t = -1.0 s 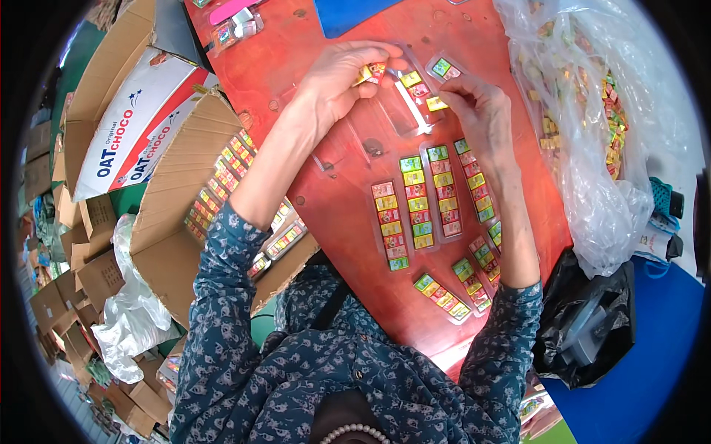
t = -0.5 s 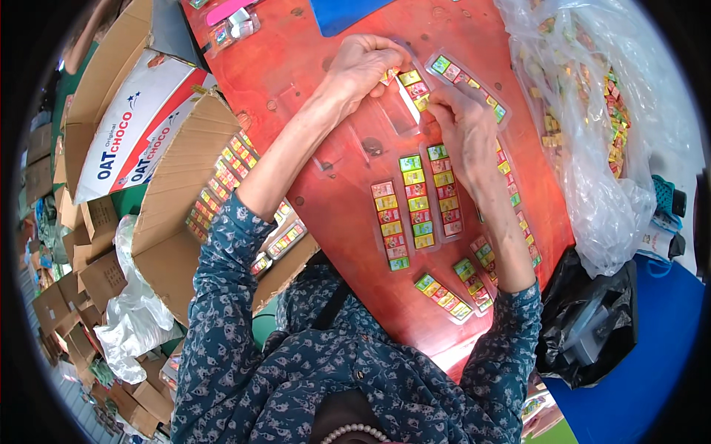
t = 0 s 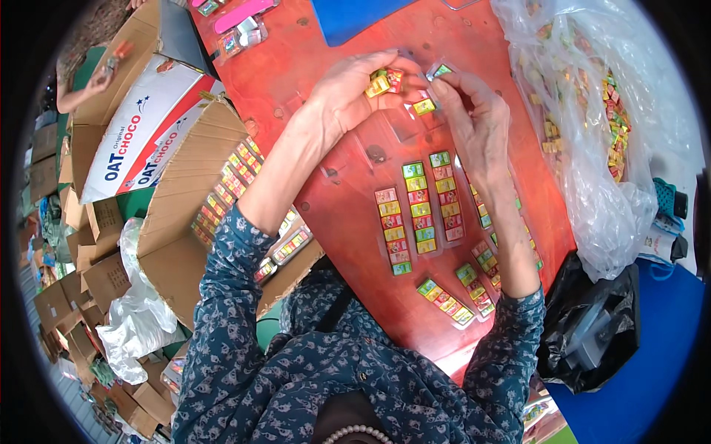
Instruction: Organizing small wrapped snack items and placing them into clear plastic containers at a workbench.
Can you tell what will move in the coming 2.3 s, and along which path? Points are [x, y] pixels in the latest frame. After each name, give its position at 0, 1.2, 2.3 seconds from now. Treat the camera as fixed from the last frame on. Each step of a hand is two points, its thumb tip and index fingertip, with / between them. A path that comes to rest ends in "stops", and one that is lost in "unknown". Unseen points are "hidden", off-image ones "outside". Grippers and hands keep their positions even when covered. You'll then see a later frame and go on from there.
handful of yellow and red wrapped candies: [383, 82] [366, 73] [365, 71]
left hand: [394, 50]/[411, 65] [384, 48]/[396, 58] [389, 54]/[388, 57]
right hand: [435, 93]/[437, 84] [427, 72]/[428, 62] [411, 72]/[407, 69]

